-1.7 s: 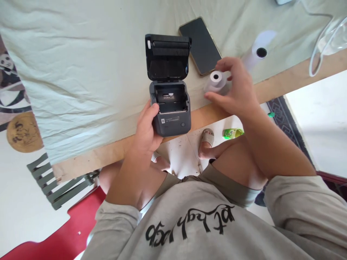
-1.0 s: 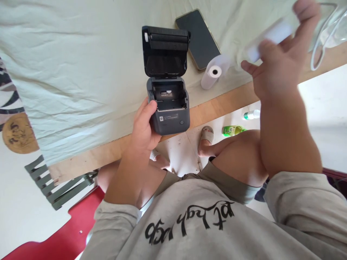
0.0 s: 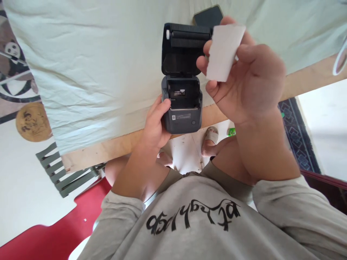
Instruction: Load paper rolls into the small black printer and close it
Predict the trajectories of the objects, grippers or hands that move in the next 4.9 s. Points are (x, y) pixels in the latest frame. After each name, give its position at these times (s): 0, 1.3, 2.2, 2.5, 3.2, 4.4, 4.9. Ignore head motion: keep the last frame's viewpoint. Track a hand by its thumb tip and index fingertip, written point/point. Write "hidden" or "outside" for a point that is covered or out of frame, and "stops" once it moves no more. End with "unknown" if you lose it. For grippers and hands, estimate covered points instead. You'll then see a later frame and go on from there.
white paper roll with wide black core: (224, 52) (183, 103) hidden hidden hidden (189, 104) (239, 79)
left hand: (168, 96)/(176, 96) (167, 95)/(175, 96) (171, 104)/(175, 102) (174, 103)/(176, 104) (152, 91)/(176, 93) (175, 97)/(182, 95) (166, 93)/(178, 96)
right hand: (233, 40)/(227, 24) (188, 110)/(189, 113) (181, 115)/(182, 76) (182, 114)/(184, 77) (187, 107)/(180, 77) (197, 103)/(190, 99) (239, 86)/(238, 63)

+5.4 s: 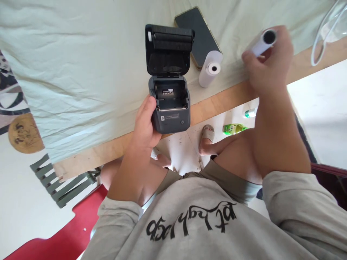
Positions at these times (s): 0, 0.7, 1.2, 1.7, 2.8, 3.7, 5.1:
white paper roll with wide black core: (261, 44) (248, 50) stops
white paper roll with narrow core: (210, 73) (210, 72) (209, 73) (206, 70) (211, 76) (176, 87) hidden
left hand: (151, 92)/(164, 96) (157, 96)/(164, 94) (154, 94)/(163, 95) (150, 95)/(164, 96) (150, 93)/(164, 95) (157, 95)/(162, 94) (162, 112)/(159, 97)
right hand: (238, 62)/(248, 45) (204, 82)/(205, 57) (200, 77)/(209, 49) (201, 82)/(204, 57) (203, 71)/(206, 56) (184, 92)/(173, 89) (169, 111)/(162, 77)

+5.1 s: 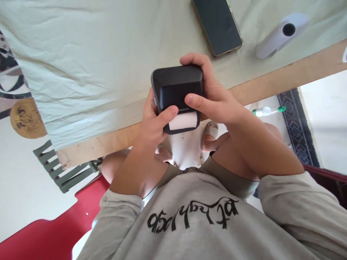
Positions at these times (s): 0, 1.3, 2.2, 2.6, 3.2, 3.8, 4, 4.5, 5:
small black printer: (178, 97) (180, 95) (185, 102) (178, 97) stops
white paper roll with wide black core: (277, 40) (277, 40) (277, 40) (277, 40) (277, 40) (275, 34) (288, 26) (281, 32) (274, 43)
white paper roll with narrow core: hidden (182, 91) (189, 96) (247, 53) (228, 64) (228, 61) stops
left hand: (175, 102)/(172, 86) (155, 79)/(174, 81) (169, 85)/(181, 87) (153, 79)/(172, 86) (153, 79)/(172, 85) (155, 77)/(174, 85) (155, 78)/(173, 84) (154, 82)/(173, 84) (157, 81)/(173, 84)
right hand: (185, 102)/(177, 63) (191, 73)/(214, 18) (193, 99)/(181, 85) (237, 62)/(229, 41) (213, 79)/(220, 57) (262, 53)/(274, 30) (280, 42)/(304, 0) (286, 31)/(286, 26) (279, 29)/(281, 26)

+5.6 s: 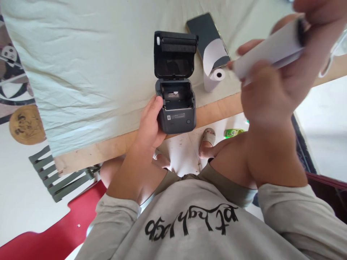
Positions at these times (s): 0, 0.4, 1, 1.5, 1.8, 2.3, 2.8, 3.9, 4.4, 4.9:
small black printer: (177, 106) (176, 111) (175, 107) (174, 106) (173, 109) (173, 107) (174, 110) (179, 114) (176, 108) (176, 107)
white paper roll with wide black core: (268, 52) (179, 96) (174, 106) hidden hidden hidden hidden (183, 109) (285, 41) (281, 44)
left hand: (156, 92)/(170, 97) (164, 97)/(169, 96) (173, 111)/(167, 98) (171, 113)/(166, 96) (170, 105)/(169, 96) (149, 91)/(167, 97) (151, 93)/(167, 97) (169, 102)/(175, 97) (157, 96)/(169, 97) (159, 95)/(170, 95)
right hand: (240, 75)/(286, 11) (185, 106)/(183, 99) (189, 98)/(190, 90) (189, 89)/(189, 73) (177, 115)/(174, 81) (180, 108)/(179, 74) (179, 112)/(185, 77) (191, 110)/(181, 98) (266, 54)/(277, 46) (255, 53)/(257, 51)

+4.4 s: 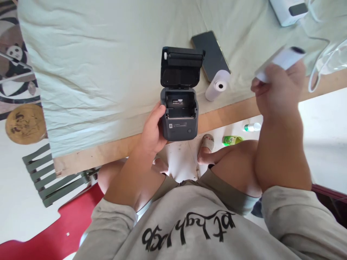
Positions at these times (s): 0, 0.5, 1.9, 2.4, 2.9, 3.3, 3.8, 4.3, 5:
white paper roll with wide black core: (280, 62) (275, 63) (251, 70) stops
white paper roll with narrow core: (217, 88) (217, 88) (219, 89) (224, 88) (233, 81) (190, 104) (181, 112) (183, 113) hidden
left hand: (164, 103)/(174, 104) (166, 102)/(175, 102) (165, 102)/(175, 103) (166, 102)/(176, 103) (166, 103)/(175, 104) (171, 104)/(176, 102) (167, 105)/(174, 103) (183, 121)/(174, 103) (178, 111)/(176, 107)
right hand: (263, 70)/(272, 64) (253, 68)/(255, 67) (218, 86)/(215, 79) (224, 80)/(221, 79) (230, 81)/(234, 65) (199, 113)/(181, 94) (188, 117)/(189, 122) (218, 85)/(221, 65) (184, 122)/(182, 89)

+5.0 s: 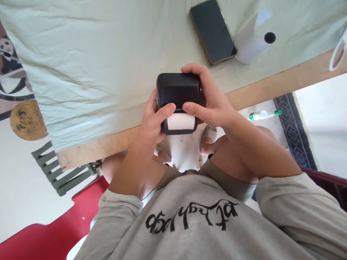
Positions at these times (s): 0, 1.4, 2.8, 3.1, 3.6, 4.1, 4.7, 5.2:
white paper roll with wide black core: (256, 46) (256, 46) (256, 46) (256, 46) (279, 36) (275, 44) (289, 43) hidden
white paper roll with narrow core: hidden (188, 99) (226, 71) (223, 68) stops
left hand: (175, 98)/(173, 94) (169, 93)/(178, 93) (163, 89)/(176, 93) (163, 88)/(175, 93) (165, 90)/(176, 92) (161, 88)/(176, 92) (163, 88)/(175, 94) (167, 89)/(175, 93)
right hand: (181, 111)/(179, 72) (198, 79)/(194, 84) (215, 80)/(225, 61) (265, 60)/(280, 28) (270, 49)/(290, 17) (274, 44)/(282, 35) (298, 31)/(304, 28) unknown

